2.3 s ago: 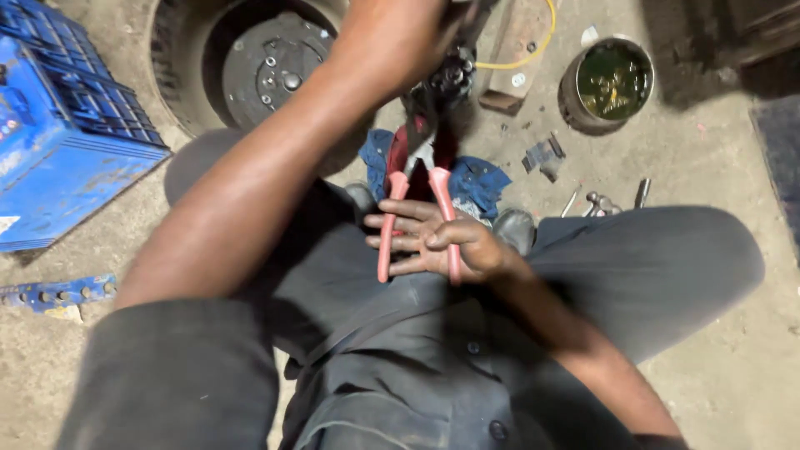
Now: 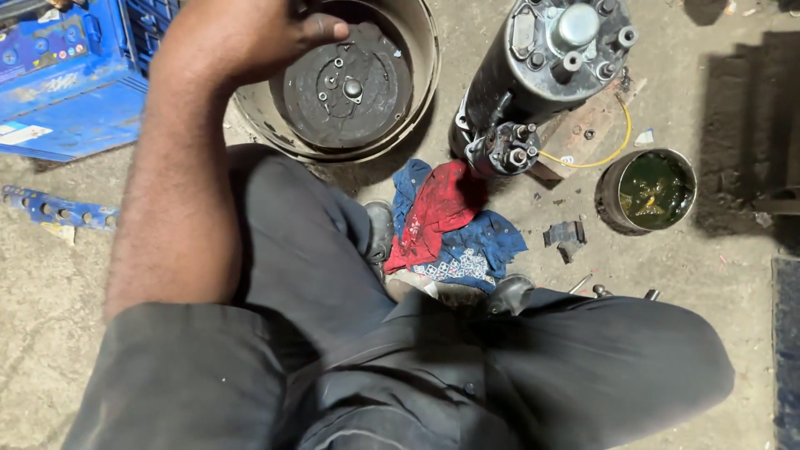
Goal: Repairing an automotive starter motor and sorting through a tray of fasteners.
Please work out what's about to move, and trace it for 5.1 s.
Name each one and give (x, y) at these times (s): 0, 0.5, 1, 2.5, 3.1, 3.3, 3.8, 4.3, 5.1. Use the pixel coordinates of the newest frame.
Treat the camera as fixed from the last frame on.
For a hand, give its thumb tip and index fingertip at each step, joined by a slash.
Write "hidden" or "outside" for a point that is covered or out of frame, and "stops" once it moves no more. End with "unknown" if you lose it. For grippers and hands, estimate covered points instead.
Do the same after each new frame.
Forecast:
red rag: (435, 210) (435, 210) (435, 210) (435, 210) (435, 210) (435, 210) (435, 210) (435, 210) (474, 140)

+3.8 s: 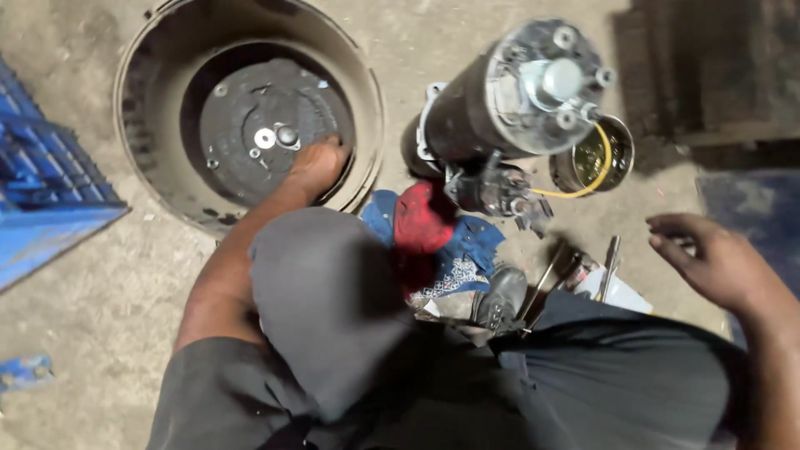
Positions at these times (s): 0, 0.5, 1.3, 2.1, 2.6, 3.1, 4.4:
red rag: (421, 228) (421, 228) (417, 191) (437, 205) (461, 209) (448, 222) (427, 256)
left hand: (344, 157)/(345, 151) (301, 115)/(295, 102) (448, 235)/(442, 224) (459, 212)/(456, 214) (478, 224)/(462, 230) (476, 236)/(467, 238) (472, 229)/(456, 222)
right hand: (654, 241)/(656, 226) (480, 269)/(485, 250) (455, 226)/(448, 223) (461, 220)/(447, 217) (472, 231)/(465, 223) (471, 225)/(455, 221) (479, 242)/(473, 221)

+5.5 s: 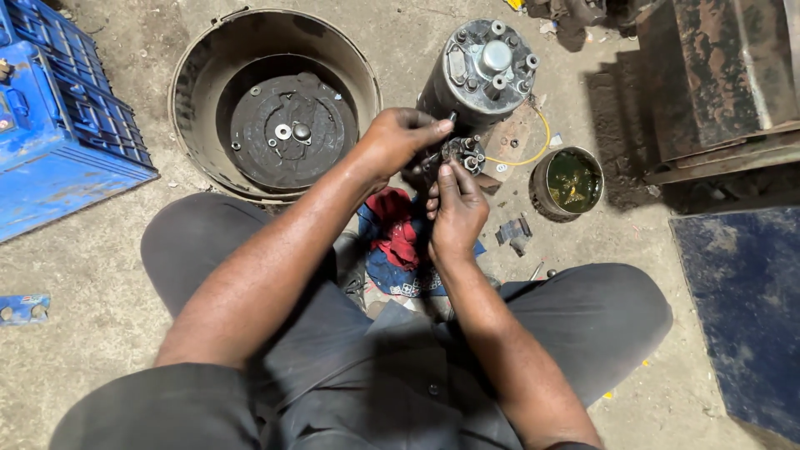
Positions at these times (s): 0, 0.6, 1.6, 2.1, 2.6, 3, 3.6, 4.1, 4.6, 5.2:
black starter motor with silver end cap: (472, 90) (453, 86) (453, 68) (452, 74) (449, 76) (451, 78) (449, 78) (449, 76) (453, 79) (456, 76)
small metal nut: (446, 161) (463, 144) (464, 127) (464, 127) (464, 129) (464, 133) (460, 134) (458, 133) (460, 133) (460, 139)
left hand: (447, 132)/(442, 142) (453, 130)/(447, 132) (458, 121)/(454, 128) (461, 124)/(451, 132) (459, 123)/(448, 135) (458, 129)/(447, 138) (456, 129)/(450, 138) (457, 131)/(447, 135) (456, 131)/(446, 137) (447, 141)/(447, 126)
right hand: (445, 170)/(444, 158) (474, 144)/(474, 143) (471, 131)/(471, 126) (472, 128)/(470, 131) (471, 132)/(469, 132) (469, 136)/(467, 133) (465, 140)/(467, 125) (463, 141)/(464, 124) (463, 141)/(463, 123) (477, 139)/(477, 129)

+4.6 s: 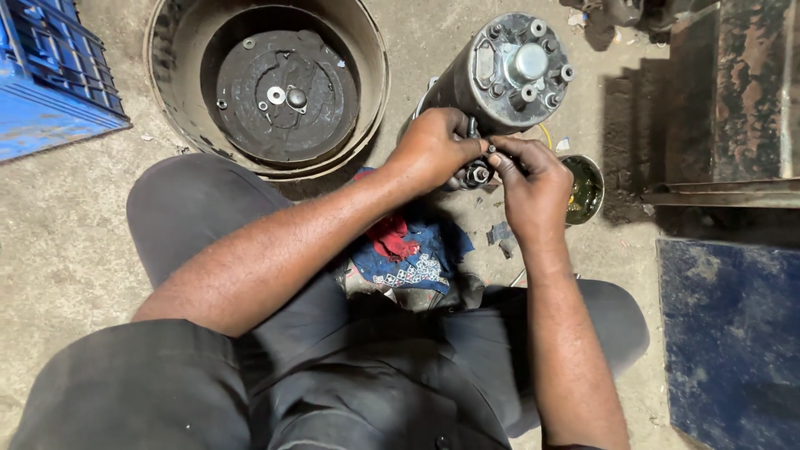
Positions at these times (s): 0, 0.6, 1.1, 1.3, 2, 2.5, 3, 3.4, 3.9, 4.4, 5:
black starter motor with silver end cap: (498, 90) (500, 91) (510, 95) (512, 96) (509, 94) (508, 91) (503, 98) (510, 97) stops
left hand: (485, 144)/(472, 146) (475, 156)/(477, 138) (464, 159)/(482, 148) (470, 159)/(486, 145) (482, 144)/(469, 161) (489, 148)/(473, 165) (486, 154)/(472, 166) (493, 154)/(484, 161) (487, 150)/(479, 157) (490, 148)/(481, 156) (480, 147)/(473, 155)
right hand: (492, 157)/(496, 138) (506, 156)/(508, 144) (497, 165)/(498, 154) (503, 163)/(502, 152) (499, 158)/(494, 156) (500, 153)/(492, 157) (490, 155)/(481, 161) (492, 153)/(482, 156) (491, 149)/(478, 158) (490, 148)/(477, 154) (571, 141)/(556, 137)

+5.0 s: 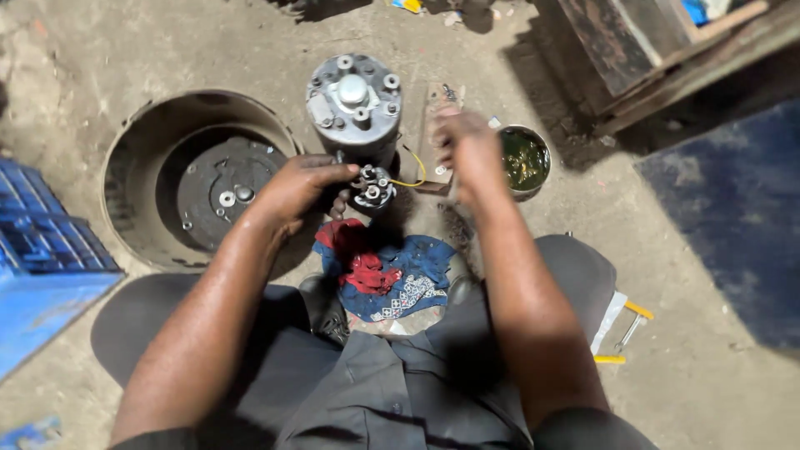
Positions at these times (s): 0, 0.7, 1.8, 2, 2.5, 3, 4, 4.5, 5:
black starter motor with silver end cap: (355, 117) (372, 127) (361, 125) (362, 125) (355, 121) (352, 120) (332, 122) (337, 116) (341, 115)
small metal nut: hidden (454, 153) (455, 100) (452, 88) (399, 152) (360, 167) (366, 163) (359, 157) (359, 157)
left hand: (353, 168)/(355, 176) (365, 181)/(358, 178) (358, 179)/(353, 174) (361, 176)/(354, 168) (356, 171)/(353, 161) (361, 171)/(355, 160) (349, 157)/(350, 159) (358, 152)/(358, 154) (360, 157)/(351, 161)
right hand: (436, 126)/(427, 128) (454, 152)/(457, 150) (465, 104)/(459, 94) (469, 97)/(462, 82) (419, 139)/(417, 127) (367, 165)/(372, 153) (373, 163)/(372, 152) stops

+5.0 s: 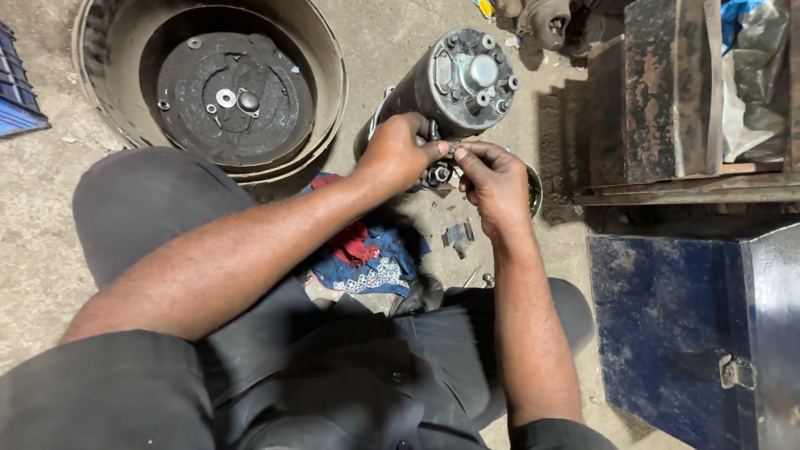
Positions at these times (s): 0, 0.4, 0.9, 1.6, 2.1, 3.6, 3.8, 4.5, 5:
left hand: (446, 147)/(430, 145) (442, 146)/(426, 149) (442, 144)/(431, 149) (440, 150)/(426, 147) (439, 154)/(427, 152) (439, 158)/(425, 155) (438, 161)/(423, 155) (438, 163)/(423, 160) (436, 164)/(418, 152)
right hand: (459, 153)/(457, 151) (458, 154)/(456, 153) (456, 154)/(455, 149) (451, 160)/(453, 147) (454, 167)/(455, 151) (477, 185)/(477, 180) (459, 191)/(466, 182) (461, 185)/(463, 184) (482, 177)/(477, 175)

